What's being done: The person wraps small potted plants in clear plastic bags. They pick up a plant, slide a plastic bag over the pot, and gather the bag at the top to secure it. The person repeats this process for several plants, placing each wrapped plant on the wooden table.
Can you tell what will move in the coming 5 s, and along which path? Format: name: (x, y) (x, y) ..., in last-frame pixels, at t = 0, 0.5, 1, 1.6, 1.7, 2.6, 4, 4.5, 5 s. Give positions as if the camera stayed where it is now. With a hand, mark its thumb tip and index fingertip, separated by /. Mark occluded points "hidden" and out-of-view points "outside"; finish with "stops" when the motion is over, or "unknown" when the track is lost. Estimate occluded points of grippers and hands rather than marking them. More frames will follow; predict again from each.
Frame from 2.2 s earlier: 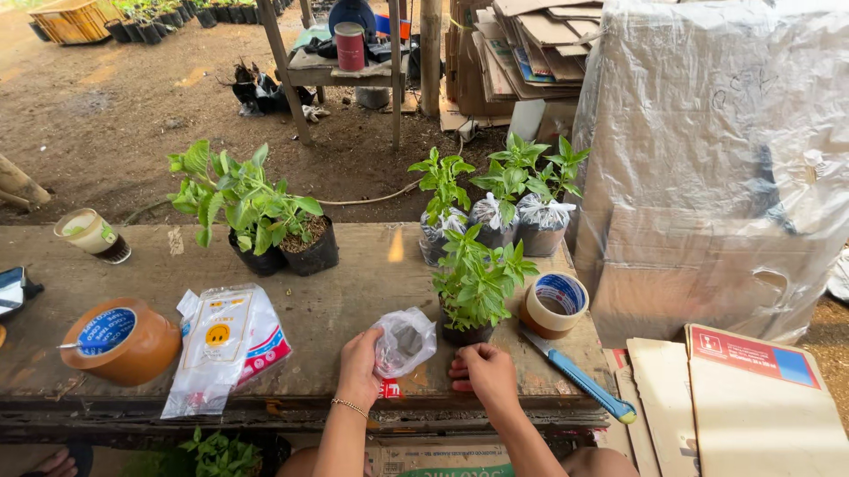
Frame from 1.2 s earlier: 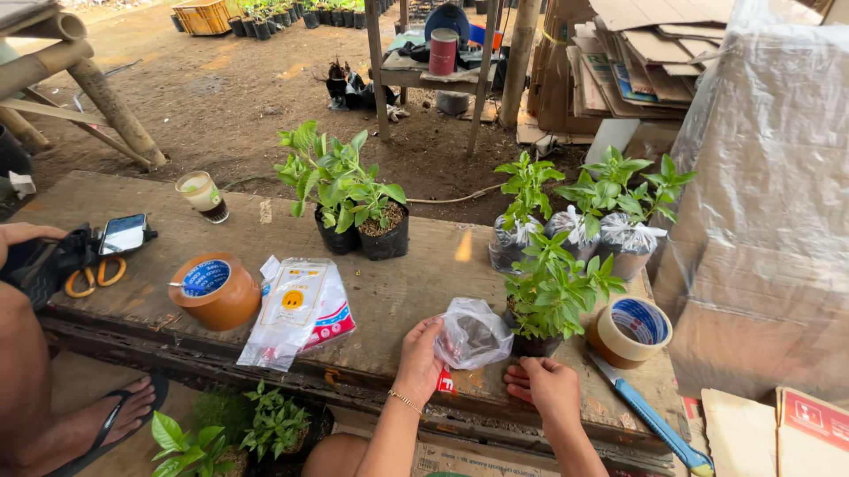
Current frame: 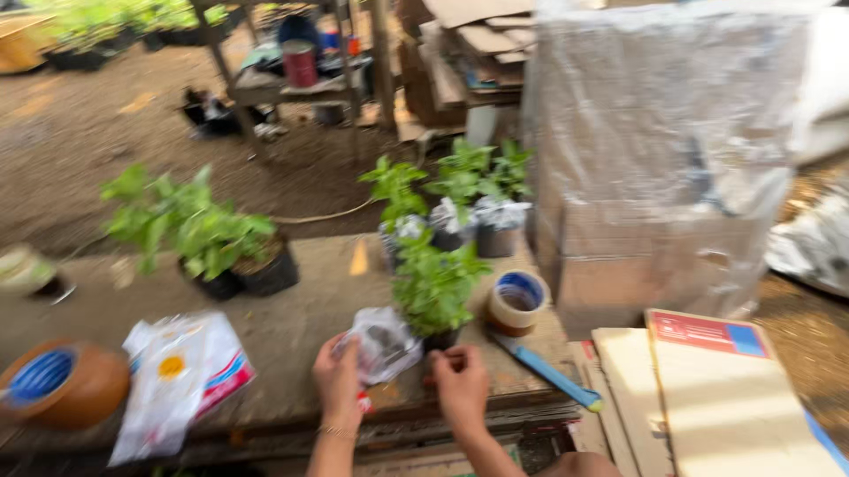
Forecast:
small leafy plant in black pot: (436, 295) (437, 296) (416, 300) (406, 295) (407, 294) (413, 295) (391, 311) (388, 306) (383, 307)
clear plastic bag: (383, 343) (361, 353) (339, 363) (321, 358) (321, 354) (332, 348) (347, 393) (359, 390) (326, 385)
left hand: (353, 338)/(352, 334) (334, 353)/(330, 359) (315, 364)/(315, 366) (284, 353)/(291, 352) (284, 352)/(293, 349) (308, 340)/(285, 324) (327, 346)/(352, 336) (329, 373)/(341, 358) (316, 363)/(317, 366)
right hand: (436, 353)/(444, 354) (406, 355)/(456, 318) (385, 365)/(430, 328) (372, 355)/(408, 304) (372, 352)/(400, 306) (378, 345)/(385, 306) (365, 336)/(379, 318) (348, 331)/(391, 322) (331, 328)/(385, 320)

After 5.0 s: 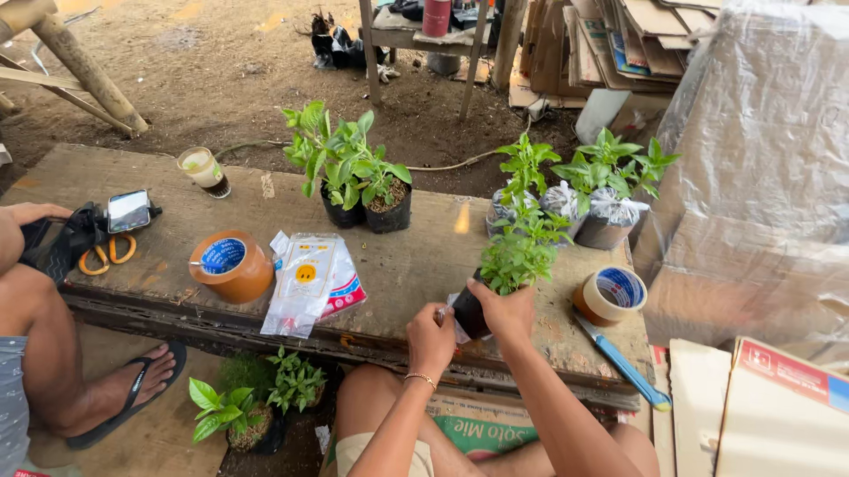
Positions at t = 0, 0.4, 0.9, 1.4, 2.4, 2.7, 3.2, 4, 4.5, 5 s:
small leafy plant in black pot: (504, 273) (501, 275) (474, 282) (473, 277) (475, 285) (481, 284) (479, 282) (477, 277) (500, 274) (495, 276)
clear plastic bag: (455, 325) (459, 332) (468, 333) (469, 329) (471, 335) (478, 333) (476, 324) (474, 319) (497, 313) (487, 313)
left hand: (451, 305)/(448, 307) (454, 325)/(455, 326) (439, 319)/(440, 316) (436, 307)/(445, 307) (443, 309)/(441, 315) (447, 300)/(442, 306) (437, 288)/(446, 292) (450, 301)/(445, 306) (468, 282)/(475, 291) (456, 281)/(454, 284)
right hand: (471, 281)/(510, 285) (463, 286)/(515, 298) (509, 311)/(504, 302) (515, 289)/(507, 296) (507, 306)/(510, 315) (517, 305)/(516, 294) (518, 295)/(506, 298) (509, 296)/(507, 304) (542, 287)/(533, 291) (542, 289)/(537, 289)

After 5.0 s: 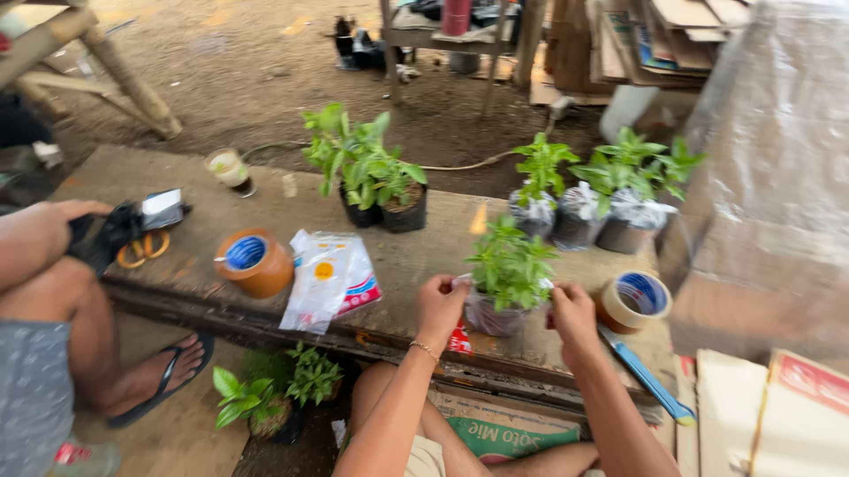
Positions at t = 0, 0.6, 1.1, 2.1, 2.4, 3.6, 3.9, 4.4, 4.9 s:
left hand: (467, 281)/(465, 285) (466, 291)/(469, 271) (476, 285)/(484, 265) (469, 278)/(466, 259) (458, 276)/(458, 267) (453, 273)/(453, 267) (477, 295)/(474, 283) (479, 293)/(478, 285) (483, 286)/(483, 281)
right hand: (556, 292)/(551, 292) (548, 286)/(543, 284) (550, 294)/(543, 284) (550, 300)/(545, 296) (550, 301)/(548, 294) (545, 298)/(540, 290) (555, 284)/(551, 274) (551, 287)/(550, 290) (536, 288)/(542, 283)

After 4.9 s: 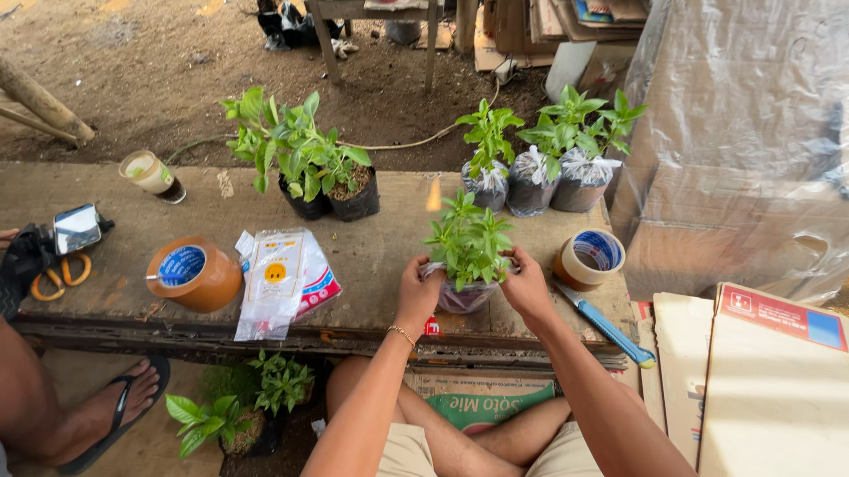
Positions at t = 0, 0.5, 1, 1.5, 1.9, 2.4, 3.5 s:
left hand: (441, 269)/(440, 263) (457, 278)/(449, 261) (459, 275)/(451, 260) (431, 271)/(429, 254) (427, 269)/(427, 268) (424, 269)/(425, 266) (436, 279)/(429, 269)
right hand: (493, 263)/(499, 257) (493, 268)/(493, 259) (512, 264)/(510, 257) (505, 260)/(497, 255) (507, 259)/(507, 253) (507, 263)/(500, 252) (498, 275)/(502, 267)

